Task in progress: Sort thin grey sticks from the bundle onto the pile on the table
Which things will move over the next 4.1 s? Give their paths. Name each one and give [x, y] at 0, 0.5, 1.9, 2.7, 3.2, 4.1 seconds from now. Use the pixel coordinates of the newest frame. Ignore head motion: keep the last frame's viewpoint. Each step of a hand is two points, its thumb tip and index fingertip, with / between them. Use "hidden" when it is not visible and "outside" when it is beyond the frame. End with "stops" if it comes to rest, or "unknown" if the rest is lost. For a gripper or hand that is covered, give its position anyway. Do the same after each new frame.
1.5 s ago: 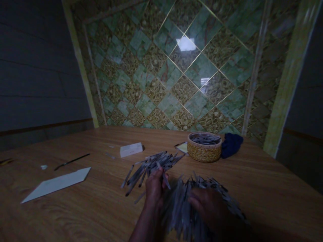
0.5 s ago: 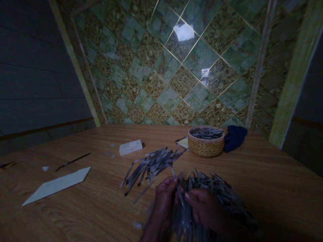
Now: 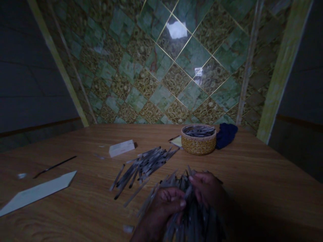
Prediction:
thin grey stick: [186, 198] [171, 182] [168, 181] [169, 181] [167, 180] [147, 177]
left hand: [186, 201]/[187, 200] [170, 184]/[171, 180] [167, 177]/[168, 180] [167, 178]/[169, 181] [165, 176]/[164, 183] [148, 173]/[147, 178]
right hand: [188, 177]/[194, 190] [188, 176]/[191, 191] [184, 182]/[183, 189] [184, 187]/[186, 191] [185, 192]/[186, 191] [193, 177]/[196, 177]

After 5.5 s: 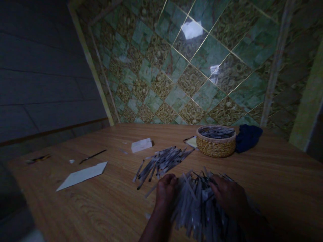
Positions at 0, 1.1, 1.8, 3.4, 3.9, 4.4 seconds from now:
thin grey stick: hidden hidden hidden [194, 170] [166, 137] [197, 172]
left hand: [179, 179]/[178, 178] [169, 178]/[170, 176] [172, 169]/[174, 170] [188, 152]/[190, 157] [163, 133]/[170, 134] [199, 170]/[200, 175]
right hand: [213, 183]/[211, 182] [211, 183]/[209, 185] [208, 183]/[206, 189] [198, 173]/[194, 186] [218, 199]/[223, 209] [214, 182]/[213, 184]

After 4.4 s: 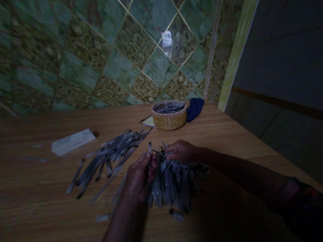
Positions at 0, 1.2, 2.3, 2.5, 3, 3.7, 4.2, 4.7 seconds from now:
thin grey stick: [150, 157] [153, 171] [150, 173] [151, 174] [151, 176] [150, 175] [150, 176] [130, 179]
left hand: [152, 155]/[154, 158] [154, 165]/[152, 184] [154, 169]/[150, 188] [154, 169]/[149, 188] [155, 172]/[149, 191] [153, 171]/[148, 191] [154, 172]/[149, 191] [140, 175]/[132, 190]
right hand: [169, 159]/[168, 160] [160, 154]/[168, 162] [159, 161]/[163, 164] [158, 162]/[161, 163] [159, 164]/[161, 165] [163, 163]/[161, 161] [164, 166]/[162, 167] [173, 139]/[174, 140]

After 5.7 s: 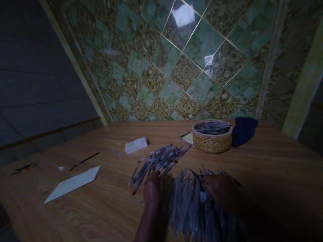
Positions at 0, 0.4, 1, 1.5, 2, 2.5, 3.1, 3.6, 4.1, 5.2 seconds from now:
thin grey stick: hidden hidden hidden hidden hidden [202, 172] [188, 188] [185, 192] [184, 193] [188, 157]
left hand: [161, 178]/[162, 173] [161, 185]/[159, 185] [162, 185]/[158, 188] [161, 181]/[161, 180] [159, 179]/[164, 180] [196, 185]/[194, 186] [186, 178]/[187, 177] [178, 175]/[178, 173] [175, 174]/[180, 174] [183, 145]/[186, 145]
right hand: [206, 184]/[206, 188] [206, 183]/[205, 186] [205, 183]/[206, 188] [204, 184]/[205, 190] [205, 182]/[205, 187] [198, 175]/[197, 184] [195, 209]/[200, 213] [185, 198]/[190, 217] [182, 196]/[180, 215] [192, 164]/[200, 174]

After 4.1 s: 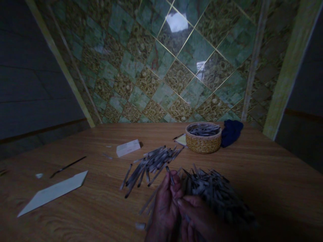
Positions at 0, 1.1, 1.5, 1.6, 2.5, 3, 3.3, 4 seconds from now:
thin grey stick: [178, 192] [181, 157] [170, 158] [166, 158] [182, 186] [195, 189] [195, 192] [191, 197]
left hand: [170, 174]/[174, 174] [177, 146]/[180, 146] unknown
right hand: [176, 194]/[174, 214] [185, 163]/[193, 173] [205, 177]/[209, 189] [199, 174]/[204, 182] [197, 169]/[196, 171] [193, 178]/[202, 190] [194, 180]/[202, 190] [196, 184]/[203, 192]

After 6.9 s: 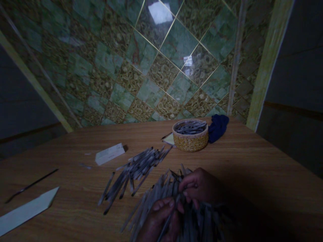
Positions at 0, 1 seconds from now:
thin grey stick: [170, 216] [159, 191]
left hand: [178, 203]/[179, 211] [164, 189]/[164, 192]
right hand: [186, 194]/[182, 197] [189, 171]/[185, 174]

